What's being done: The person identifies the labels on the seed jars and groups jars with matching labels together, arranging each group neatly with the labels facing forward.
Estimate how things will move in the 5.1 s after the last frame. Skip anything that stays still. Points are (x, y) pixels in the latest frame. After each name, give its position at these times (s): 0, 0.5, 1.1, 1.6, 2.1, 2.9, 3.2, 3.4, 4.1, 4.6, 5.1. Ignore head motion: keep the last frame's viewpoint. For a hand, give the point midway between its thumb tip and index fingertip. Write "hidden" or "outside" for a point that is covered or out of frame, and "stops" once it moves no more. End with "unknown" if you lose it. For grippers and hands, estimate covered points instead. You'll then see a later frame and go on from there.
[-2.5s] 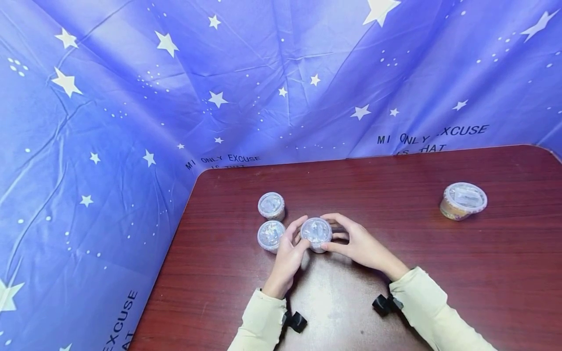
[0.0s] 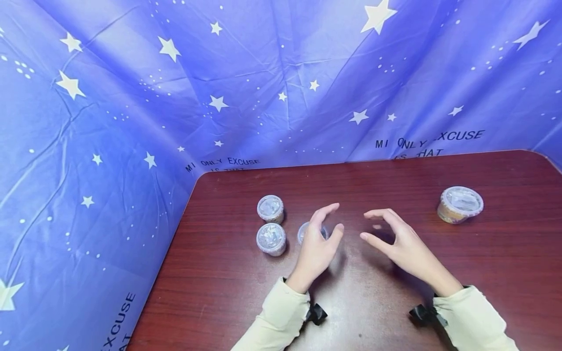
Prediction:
left hand: (345, 215) (366, 217) (381, 219) (392, 218) (402, 214) (425, 202) (437, 199) (443, 199) (451, 200) (454, 204) (448, 204)
right hand: (370, 226) (388, 230) (405, 236) (422, 238) (440, 234) (471, 210) (485, 205) (489, 203) (482, 201) (477, 203) (471, 201)

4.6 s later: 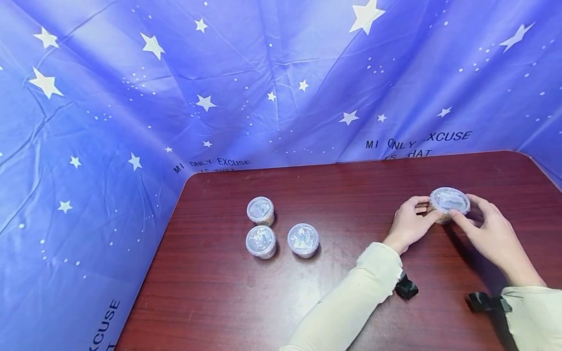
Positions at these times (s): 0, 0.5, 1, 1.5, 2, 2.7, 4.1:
clear seed jar with yellow and black label: (448, 206) (442, 205) (434, 202) (423, 198) (413, 198) (395, 200) (356, 208)
left hand: (443, 205) (437, 204) (429, 203) (418, 198) (407, 198) (390, 202) (348, 209)
right hand: (465, 203) (459, 202) (451, 200) (439, 197) (429, 197) (412, 199) (372, 203)

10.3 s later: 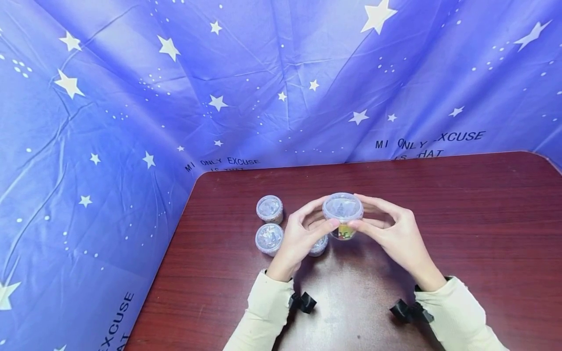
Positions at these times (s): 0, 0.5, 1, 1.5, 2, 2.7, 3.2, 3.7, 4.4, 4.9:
left hand: (339, 210) (336, 211) (338, 214) (333, 212) (339, 212) (338, 212) (333, 207) (337, 208) (332, 205) (329, 202)
right hand: (357, 211) (356, 213) (352, 214) (356, 212) (358, 211) (354, 212) (354, 206) (352, 206) (352, 206) (348, 203)

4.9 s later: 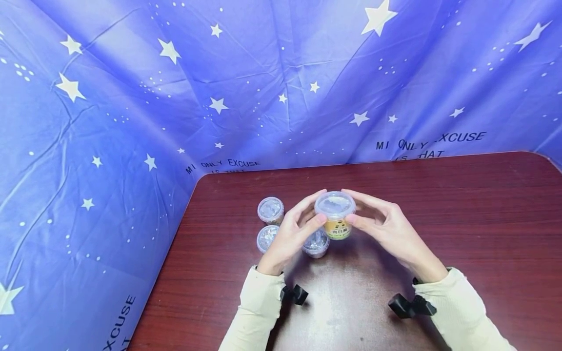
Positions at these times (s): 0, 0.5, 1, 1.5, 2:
clear seed jar with yellow and black label: (336, 214) (329, 204) (324, 200) (320, 201) (318, 203)
left hand: (330, 204) (322, 199) (317, 196) (314, 197) (311, 198)
right hand: (349, 205) (343, 199) (336, 195) (332, 196) (329, 199)

